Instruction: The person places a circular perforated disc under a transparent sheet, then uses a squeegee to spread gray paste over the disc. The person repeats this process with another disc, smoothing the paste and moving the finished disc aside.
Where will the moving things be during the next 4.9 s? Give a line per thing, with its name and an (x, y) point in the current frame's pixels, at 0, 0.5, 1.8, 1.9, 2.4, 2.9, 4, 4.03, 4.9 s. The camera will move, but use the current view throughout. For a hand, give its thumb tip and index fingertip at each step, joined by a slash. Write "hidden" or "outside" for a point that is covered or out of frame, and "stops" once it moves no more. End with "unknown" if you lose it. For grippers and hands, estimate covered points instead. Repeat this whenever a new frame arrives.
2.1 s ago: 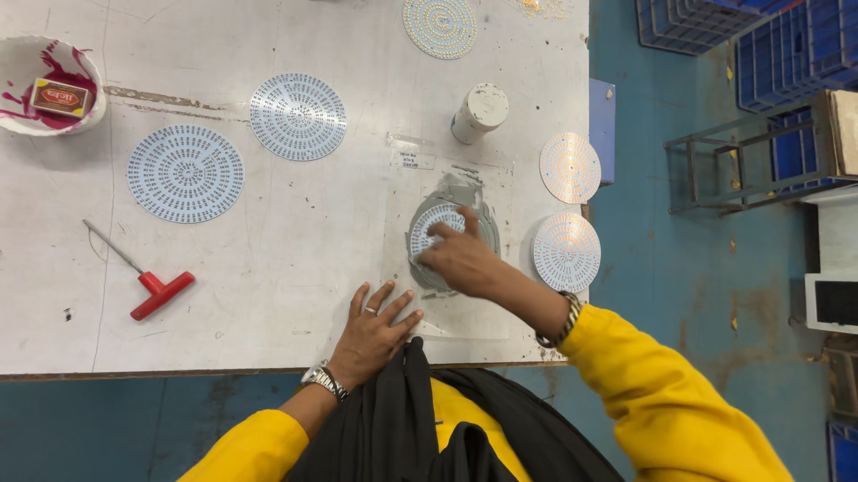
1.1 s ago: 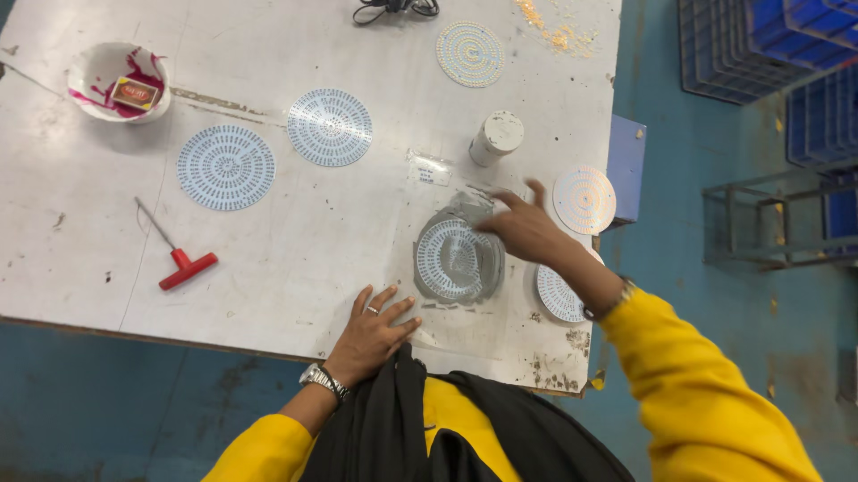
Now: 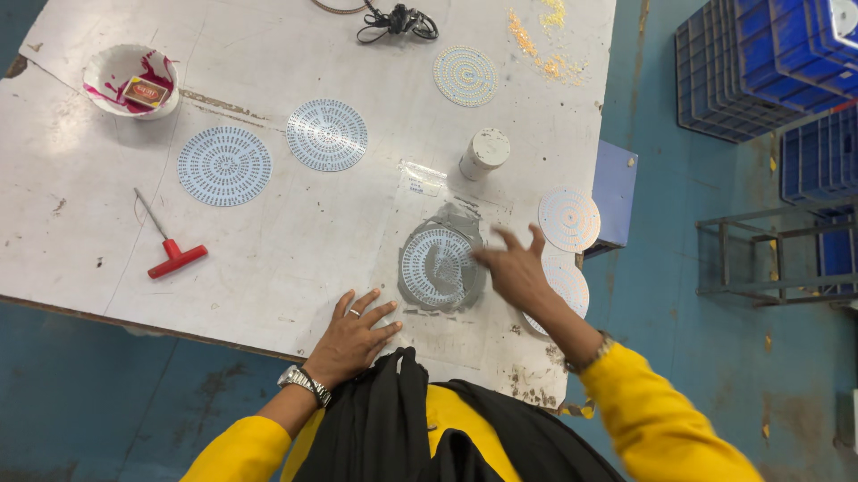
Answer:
dark flat squeegee: (476, 260) (437, 233) (475, 288) (477, 294) (446, 265) (476, 273) (478, 181) stops
transparent stencil sheet: (441, 264) (441, 264) (441, 264) (441, 264) (441, 264) (441, 264) (463, 235) (463, 234) (469, 239)
left hand: (388, 339)/(398, 325) (394, 338)/(402, 324) (395, 337)/(403, 325) (395, 337)/(403, 325) (395, 339)/(402, 326) (392, 342)/(400, 327) (437, 268)/(438, 263) (440, 261)/(440, 256) (468, 280)/(477, 273)
right hand: (492, 261)/(473, 258) (452, 233)/(431, 231) (499, 287)/(478, 287) (503, 292)/(479, 292) (455, 263)/(444, 268) (502, 268)/(474, 272) (549, 299)/(548, 293) (530, 300)/(528, 293) (430, 274)/(428, 253)

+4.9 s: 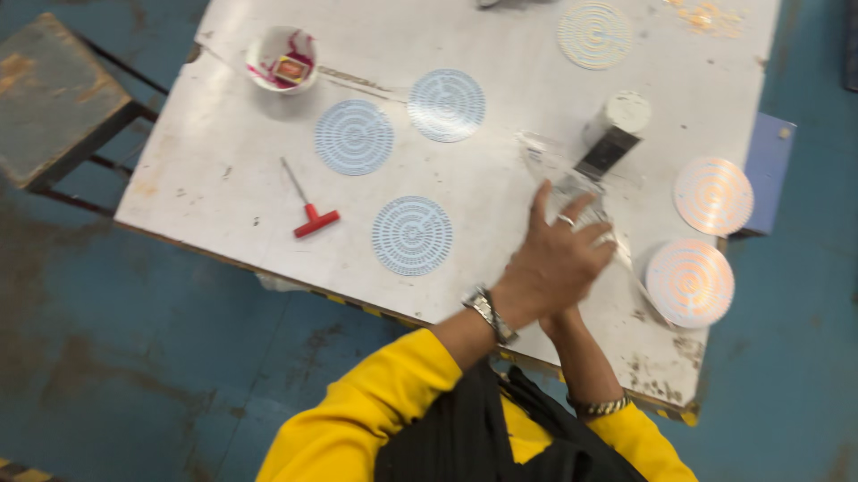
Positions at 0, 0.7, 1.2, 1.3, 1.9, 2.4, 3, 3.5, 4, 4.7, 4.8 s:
transparent stencil sheet: (590, 214) (589, 214) (573, 202) (568, 203) (540, 215) (558, 214) (565, 229) (539, 245) (542, 255) (543, 264) (543, 265)
white patterned disc: (713, 195) (713, 195) (713, 195) (713, 195) (746, 198) (603, 322) (560, 284) (554, 279) (553, 279) (551, 264) (549, 265)
left hand: (592, 257)/(602, 250) (564, 264)/(567, 258) (543, 230)/(549, 221) (531, 239)/(537, 228) (481, 254)/(486, 245) (514, 253)/(521, 244) (511, 283)/(520, 269) (481, 318)/(493, 305) (494, 335)/(508, 316) (493, 342)/(509, 321) (492, 342)/(509, 321)
right hand: (539, 251)/(535, 229) (421, 283)/(423, 257) (645, 269)/(736, 266) (695, 236)/(754, 247) (781, 202)/(763, 201) (598, 277)/(585, 270) (583, 306)/(597, 287) (542, 312)/(586, 280) (545, 330)/(591, 294) stops

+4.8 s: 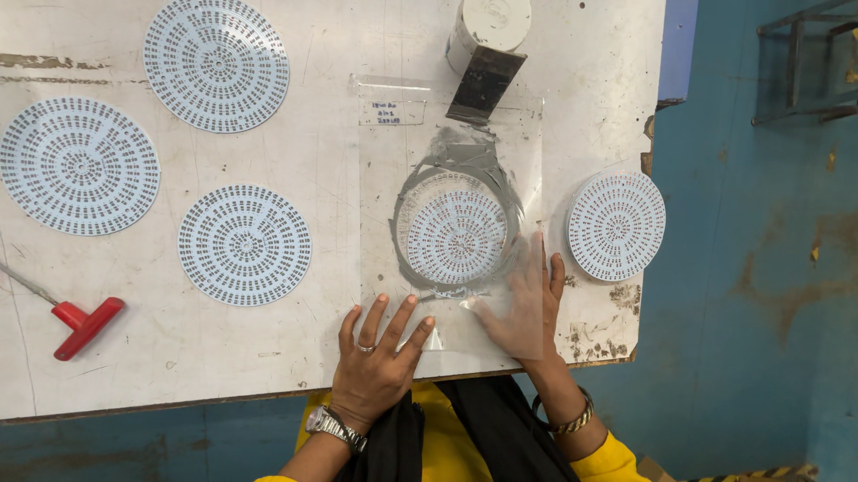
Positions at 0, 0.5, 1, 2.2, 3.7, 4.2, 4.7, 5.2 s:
right hand: (470, 302)/(512, 249) (465, 293)/(508, 239) (486, 280)/(510, 228) (474, 277)/(520, 228) (469, 280)/(511, 233) (481, 271)/(512, 235) (475, 271)/(506, 236) (473, 274)/(513, 232)

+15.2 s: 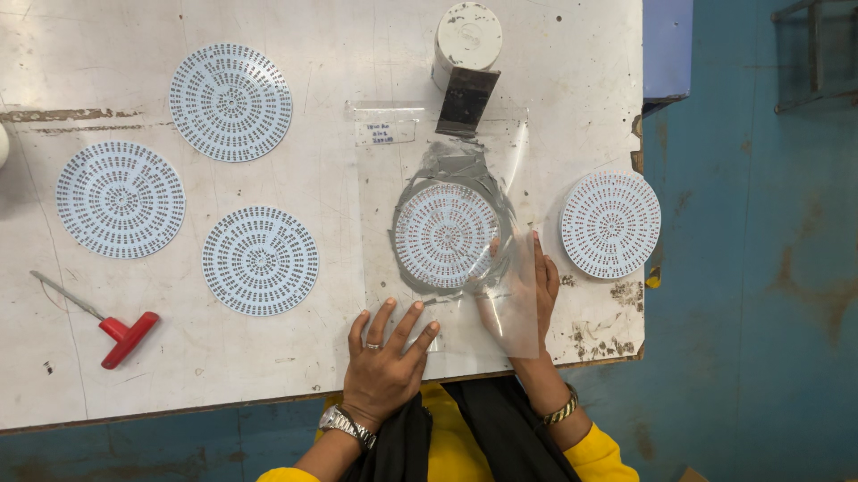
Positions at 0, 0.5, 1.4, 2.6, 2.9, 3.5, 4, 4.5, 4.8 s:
right hand: (477, 278)/(497, 238) (477, 280)/(497, 240) (473, 278)/(496, 240) (491, 285)/(509, 244) (488, 279)/(519, 236) (486, 274)/(513, 237) (486, 272)/(513, 239) (493, 276)/(517, 237) (486, 270)/(521, 233)

